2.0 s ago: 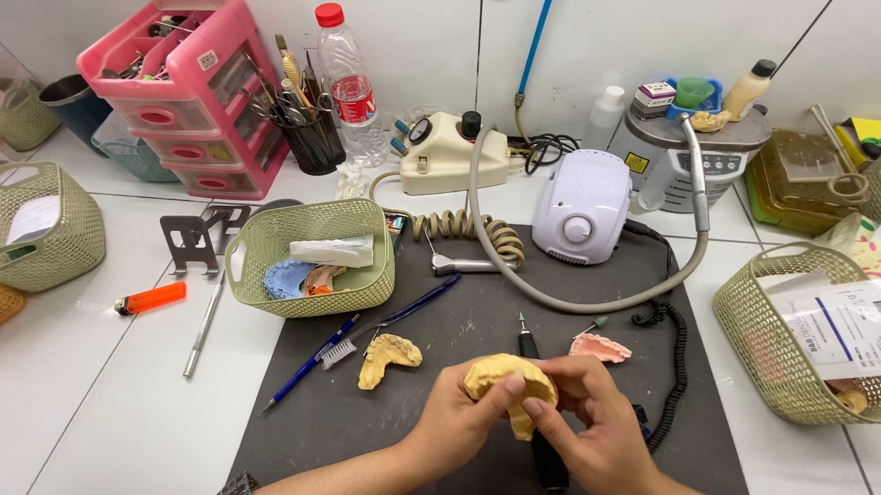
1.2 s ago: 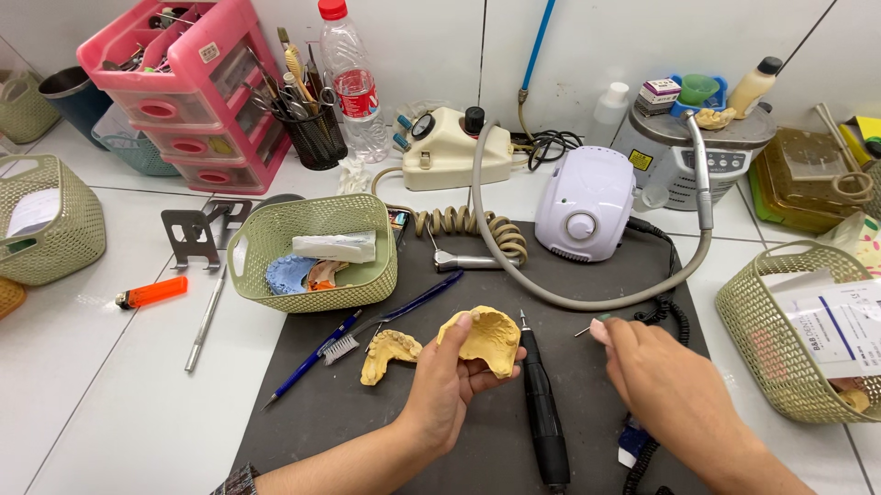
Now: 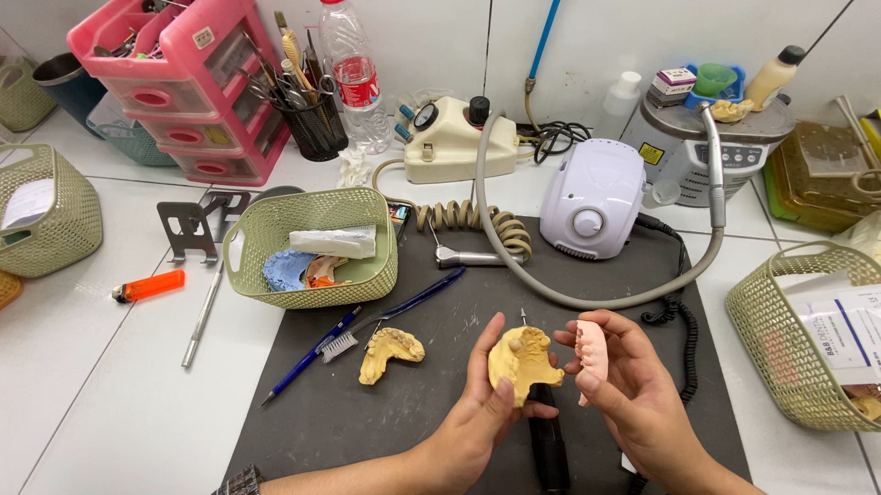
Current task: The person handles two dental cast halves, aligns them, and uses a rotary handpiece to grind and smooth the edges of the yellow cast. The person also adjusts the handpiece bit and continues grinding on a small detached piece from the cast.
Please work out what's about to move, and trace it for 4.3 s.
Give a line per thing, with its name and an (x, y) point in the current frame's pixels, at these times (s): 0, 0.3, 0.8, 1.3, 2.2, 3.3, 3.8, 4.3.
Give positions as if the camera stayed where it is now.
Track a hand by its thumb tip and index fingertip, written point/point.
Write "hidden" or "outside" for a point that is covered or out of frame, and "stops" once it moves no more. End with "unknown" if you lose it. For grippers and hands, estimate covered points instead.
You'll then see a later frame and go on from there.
yellow full-arch dental cast: (522, 363) (527, 390) (530, 406) (532, 407) (532, 406) (538, 420) stops
pink dental cast: (592, 357) (578, 397) (573, 413) (571, 411) (570, 410) (578, 425) (579, 428) (579, 432)
small whitish tooth crown: hidden hidden hidden (546, 420) (548, 423) (555, 442) (557, 446) (557, 450)
left hand: (505, 376)/(502, 316) (545, 462)/(505, 329) (554, 487)/(512, 341) outside/(516, 344) (562, 493)/(523, 353) outside/(527, 364) outside/(532, 368) outside/(532, 374)
right hand: (583, 373)/(583, 319) (560, 437)/(574, 349) (559, 467)/(576, 364) (563, 475)/(576, 365) (561, 480)/(581, 373) outside/(587, 389) outside/(588, 393) outside/(589, 398)

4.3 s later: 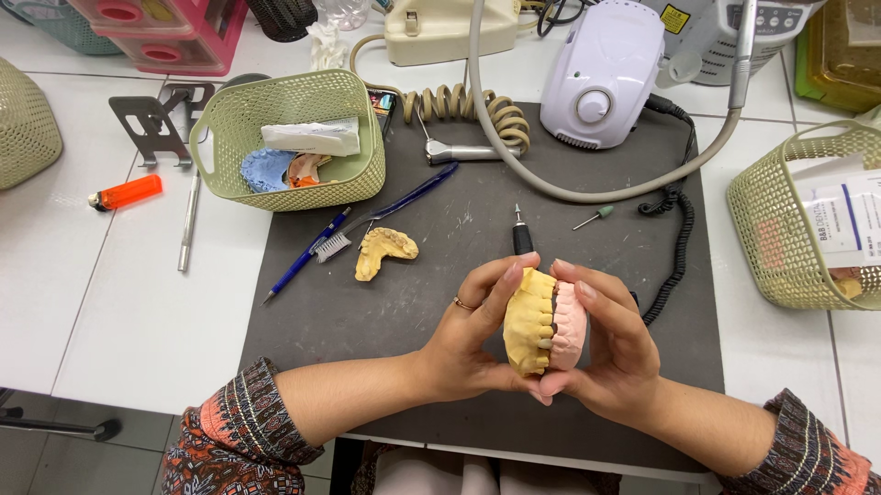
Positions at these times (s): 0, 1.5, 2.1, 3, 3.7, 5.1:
yellow full-arch dental cast: (529, 320) (530, 320) (525, 313) (506, 304) stops
pink dental cast: (567, 326) (586, 328) (584, 317) (615, 279) stops
small whitish tooth crown: (544, 342) (541, 339) (539, 326) (504, 285) stops
left hand: (544, 398)/(522, 270) (543, 396)/(523, 265) (539, 401)/(516, 258) (448, 288)/(532, 259) (446, 288)/(533, 264) (440, 285)/(529, 259)
right hand: (543, 400)/(580, 292) (548, 401)/(582, 292) (552, 375)/(580, 277) (661, 290)/(580, 256) (658, 285)/(568, 265) (665, 271)/(571, 259)

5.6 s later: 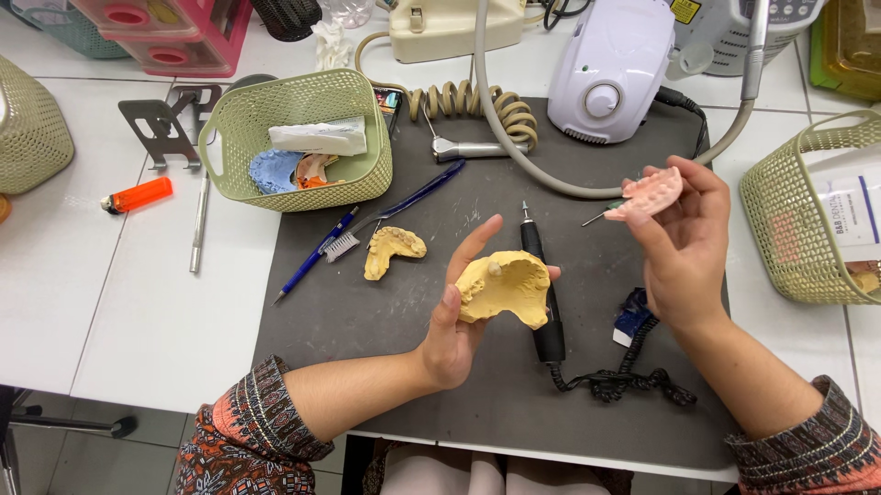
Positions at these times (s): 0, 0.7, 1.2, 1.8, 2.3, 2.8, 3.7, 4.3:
yellow full-arch dental cast: (504, 286) (513, 286) (518, 299) (512, 282) (509, 270) (526, 280) (519, 286) (519, 286)
pink dental cast: (647, 194) (594, 245) (595, 236) stops
black rotary handpiece: (541, 293) (541, 293) (541, 293) (557, 293) (616, 299) (627, 319) (641, 302) (644, 310)
small whitish tooth crown: (494, 269) (499, 275) (505, 288) (497, 275) (492, 253) (518, 267) hidden hidden
left hand: (453, 282)/(497, 219) (475, 286)/(509, 247) (519, 312)/(522, 267) (504, 287)/(498, 263) (499, 265)/(486, 244) (520, 275)/(513, 256) (517, 266)/(510, 255) (521, 267)/(511, 262)
right hand: (635, 215)/(675, 162) (581, 277)/(585, 231) (556, 293)/(547, 268) (564, 278)/(547, 263) (566, 284)/(611, 273) (572, 312)/(601, 269) (581, 282)/(606, 241) (582, 288)/(600, 251)

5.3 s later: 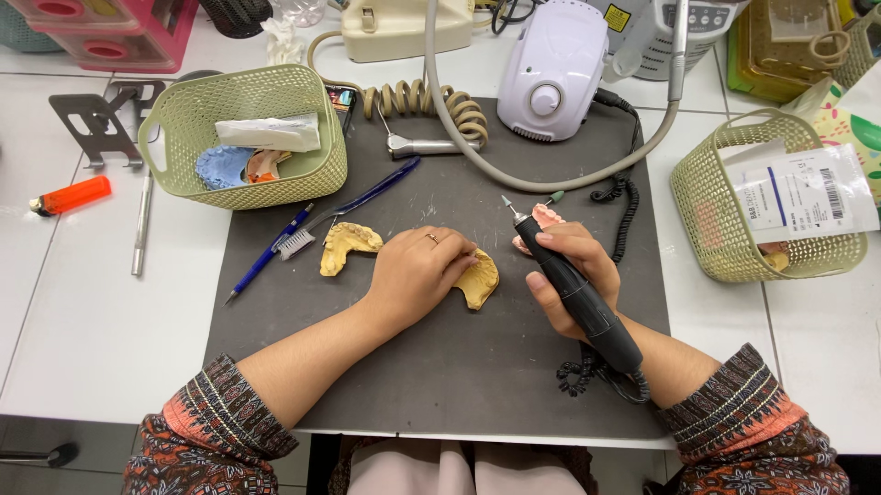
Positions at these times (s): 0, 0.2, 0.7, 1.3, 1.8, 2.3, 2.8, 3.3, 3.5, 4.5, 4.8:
black rotary handpiece: (577, 293) (577, 292) (579, 292) (578, 292) (574, 292) (572, 291) (576, 292) (576, 292) (577, 292) (614, 255) (608, 256)
right hand: (532, 272)/(544, 239) (530, 272)/(543, 240) (532, 272)/(545, 237) (531, 272)/(544, 236) (529, 273)/(538, 236) (527, 274)/(536, 236) (532, 273)/(542, 237) (532, 273)/(542, 237) (532, 274)/(544, 239) (575, 230)/(581, 194) (567, 230)/(570, 195)

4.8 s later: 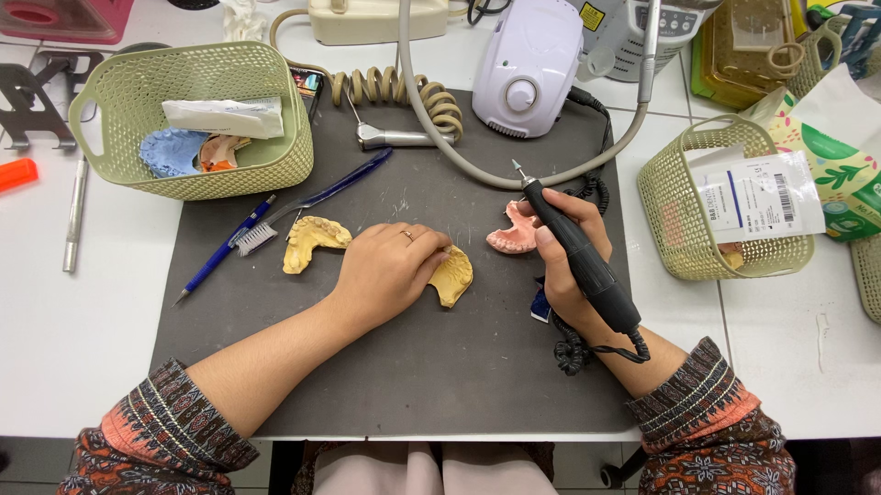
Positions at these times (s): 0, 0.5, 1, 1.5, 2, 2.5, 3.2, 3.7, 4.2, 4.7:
black rotary handpiece: (581, 256) (582, 257) (604, 297) (580, 289) (514, 310) (508, 315) (490, 315) stops
right hand: (542, 228)/(546, 193) (545, 230)/(550, 192) (553, 274)/(563, 231) (526, 250)/(540, 225) (476, 280)/(471, 262) (501, 270)/(473, 264) (491, 268)/(477, 254) (497, 265)/(483, 253) (495, 266)/(487, 258) (514, 235)/(510, 227)

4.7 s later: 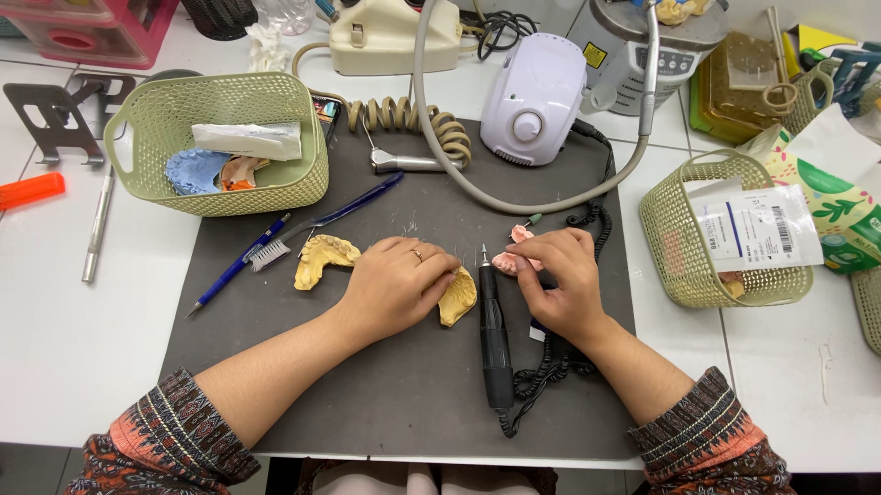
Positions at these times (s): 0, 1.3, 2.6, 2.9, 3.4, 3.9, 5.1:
pink dental cast: (518, 253) (518, 253) (518, 253) (518, 253) (518, 253) (518, 253) (537, 228)
left hand: (450, 277)/(451, 267) (448, 264)/(445, 255) (447, 265)/(443, 254) (448, 265)/(440, 258) (451, 271)/(446, 252) (447, 264)/(441, 257) (440, 277)/(424, 262)
right hand: (518, 258)/(515, 251) (527, 240)/(525, 231) (521, 248)/(516, 237) (522, 246)/(517, 235) (546, 238)/(532, 231) (539, 244)/(545, 243) (556, 226)/(563, 213)

